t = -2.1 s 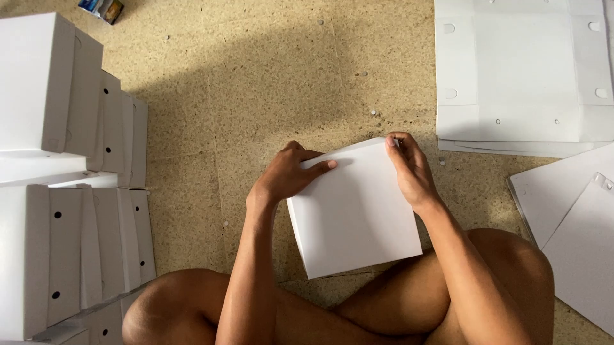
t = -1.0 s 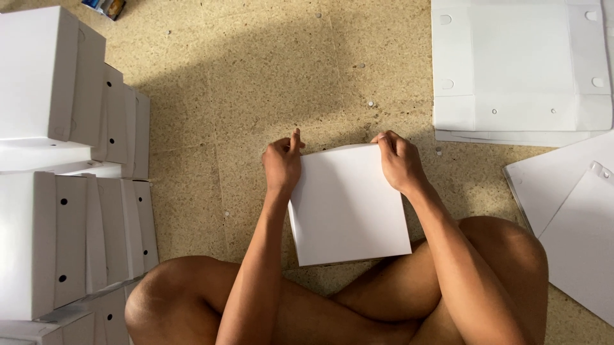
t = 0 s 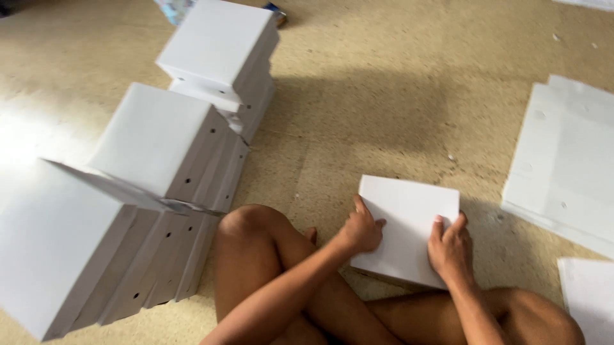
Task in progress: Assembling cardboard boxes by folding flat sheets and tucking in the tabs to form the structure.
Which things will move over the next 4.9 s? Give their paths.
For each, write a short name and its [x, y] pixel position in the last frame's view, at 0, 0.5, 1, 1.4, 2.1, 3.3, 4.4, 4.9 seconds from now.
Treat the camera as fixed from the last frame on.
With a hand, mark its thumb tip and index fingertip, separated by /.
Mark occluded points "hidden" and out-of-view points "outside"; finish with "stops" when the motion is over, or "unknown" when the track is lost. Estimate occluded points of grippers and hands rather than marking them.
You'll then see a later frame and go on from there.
closed white cardboard box: [407, 230] [408, 176] [165, 103] [141, 117] hidden [171, 117] stops
white and grey cardboard box blank: [568, 163] [568, 163] [568, 163] [568, 163] [568, 163] hidden [400, 173] [386, 175]
left hand: [383, 218]/[355, 199] [363, 164]/[355, 159] [128, 71]/[136, 61] [130, 90]/[101, 56] [455, 274]/[452, 238] [447, 228]/[427, 197] [357, 231]/[376, 207] [348, 219]/[351, 215]
right hand: [436, 218]/[456, 216] [453, 188]/[434, 179] [187, 126]/[200, 130] [170, 128]/[185, 128] [514, 212]/[549, 199] unknown

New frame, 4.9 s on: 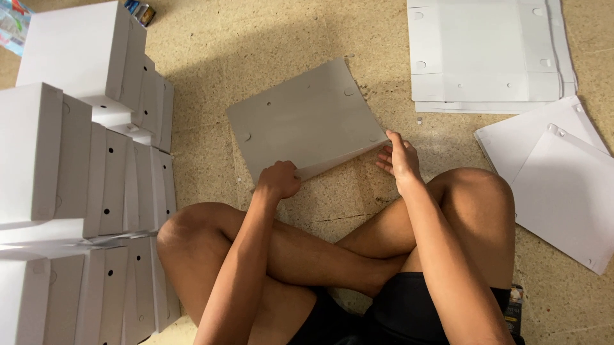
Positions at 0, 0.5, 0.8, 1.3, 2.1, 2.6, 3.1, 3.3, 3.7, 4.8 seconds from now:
white and grey cardboard box blank: [305, 125] [292, 129] [289, 136] [290, 137] [300, 136] [317, 123] [336, 116] [333, 118] [334, 110] [307, 133]
left hand: [290, 182]/[294, 177] [309, 170]/[314, 159] [306, 162]/[304, 162] [314, 186]/[326, 180] [321, 196]/[342, 184] [281, 161]/[254, 152] [305, 181]/[311, 161] [300, 193]/[313, 157] [312, 178]/[322, 161] [327, 190]/[327, 184]
right hand: [388, 133]/[390, 143] [371, 131]/[373, 137] [355, 149]/[356, 150] [367, 148]/[365, 145] [359, 158]/[361, 147] [381, 138]/[397, 135] [371, 157]/[383, 146] [375, 153]/[385, 142] [372, 152]/[371, 153] [371, 130]/[380, 137]

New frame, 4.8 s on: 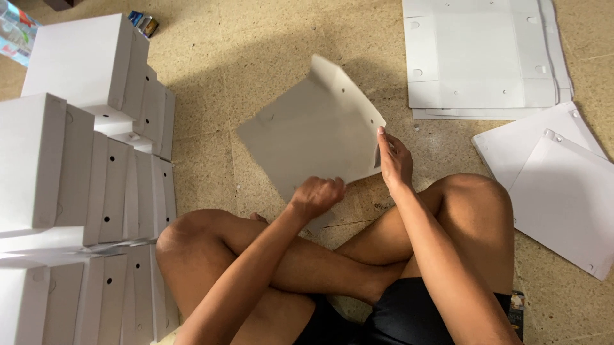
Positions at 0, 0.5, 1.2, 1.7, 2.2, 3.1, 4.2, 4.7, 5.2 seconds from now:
white and grey cardboard box blank: [312, 136] [292, 163] [307, 153] [306, 150] [307, 150] [304, 149] [300, 152] [298, 155] [309, 140]
left hand: [330, 191]/[330, 185] [367, 138]/[354, 131] [346, 136]/[349, 129] [357, 142]/[358, 133] [355, 139]/[357, 135] [347, 135]/[353, 132] [348, 135]/[351, 131] [349, 143]/[350, 134] [323, 232]/[331, 186]
right hand: [373, 131]/[383, 139] [361, 145]/[365, 152] [370, 135]/[367, 140] [364, 136]/[363, 138] [361, 136]/[364, 140] [363, 132]/[365, 150] [355, 137]/[356, 139] [361, 143]/[364, 141] [379, 137]/[387, 132]

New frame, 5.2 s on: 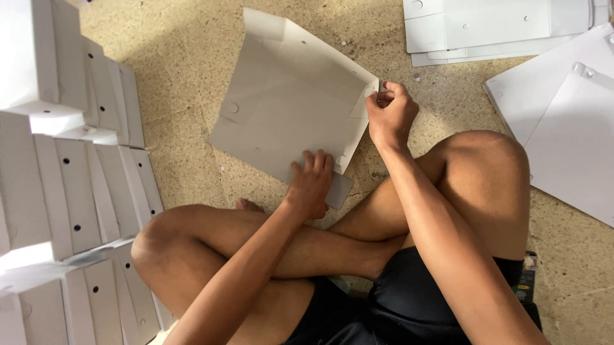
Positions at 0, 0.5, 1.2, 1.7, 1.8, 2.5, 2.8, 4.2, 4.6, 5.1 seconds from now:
white and grey cardboard box blank: [293, 110] [288, 110] [287, 81] [266, 97] [264, 101] [269, 105] [268, 108] [313, 104] [314, 92] [304, 90]
left hand: [321, 209]/[324, 159] [326, 193]/[329, 166] [301, 149]/[304, 156] [309, 147]/[315, 138] [306, 142]/[310, 136] [312, 141]/[316, 139] [314, 141]/[316, 139] [307, 176]/[304, 148] [311, 187]/[317, 139] [315, 171]/[316, 134]
right hand: [374, 97]/[383, 89] [362, 105]/[369, 105] [348, 123]/[355, 123] [321, 148]/[329, 130] [320, 148]/[330, 130] [320, 145]/[329, 128] [319, 143]/[331, 126] [373, 103]/[389, 92] [367, 116]/[368, 109] [358, 116]/[366, 110]

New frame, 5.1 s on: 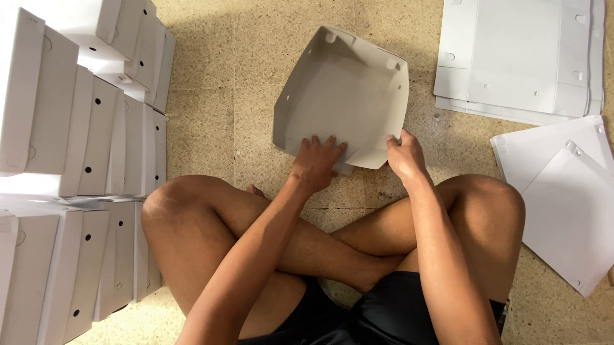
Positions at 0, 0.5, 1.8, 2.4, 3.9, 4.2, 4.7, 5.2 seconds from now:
white and grey cardboard box blank: [343, 102] [334, 111] [316, 161] [318, 156] [307, 154] [309, 159] [303, 155] [333, 133]
left hand: [331, 179]/[342, 145] [353, 169]/[356, 146] [356, 142]/[365, 125] [361, 147]/[367, 142] [360, 142]/[359, 126] [360, 143]/[361, 133] [356, 142]/[367, 134] [359, 189]/[355, 145]
right hand: [387, 139]/[392, 137] [362, 133]/[384, 133] [382, 141]/[382, 145] [370, 132]/[372, 139] [368, 140]/[368, 135] [361, 144]/[364, 141] [363, 156]/[373, 138] [395, 139]/[392, 146]

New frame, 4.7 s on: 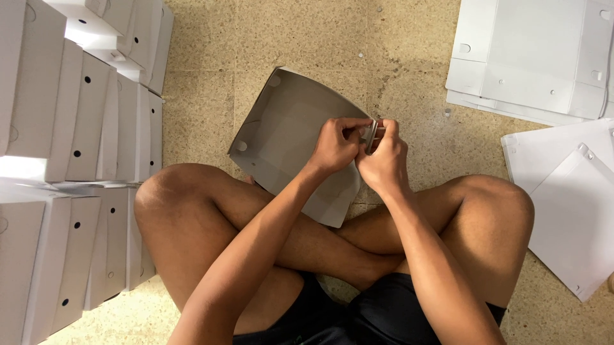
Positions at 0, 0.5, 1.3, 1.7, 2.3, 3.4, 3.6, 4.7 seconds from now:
white and grey cardboard box blank: [302, 142] [334, 120] [310, 99] [312, 99] [311, 98] [339, 104] [346, 101] [335, 120]
left hand: [358, 130]/[371, 122] [359, 180]/[357, 134] [353, 146]/[353, 140] [351, 137]/[352, 135] [352, 137]/[352, 133] [346, 144]/[280, 92] [348, 150]/[287, 98] [288, 91]/[267, 53]
right hand: [365, 146]/[377, 127] [399, 129]/[396, 136] [362, 138]/[365, 134] [358, 137]/[363, 129] [357, 136]/[364, 126] [397, 131]/[396, 145] [403, 133]/[401, 147] [360, 82]/[379, 50]

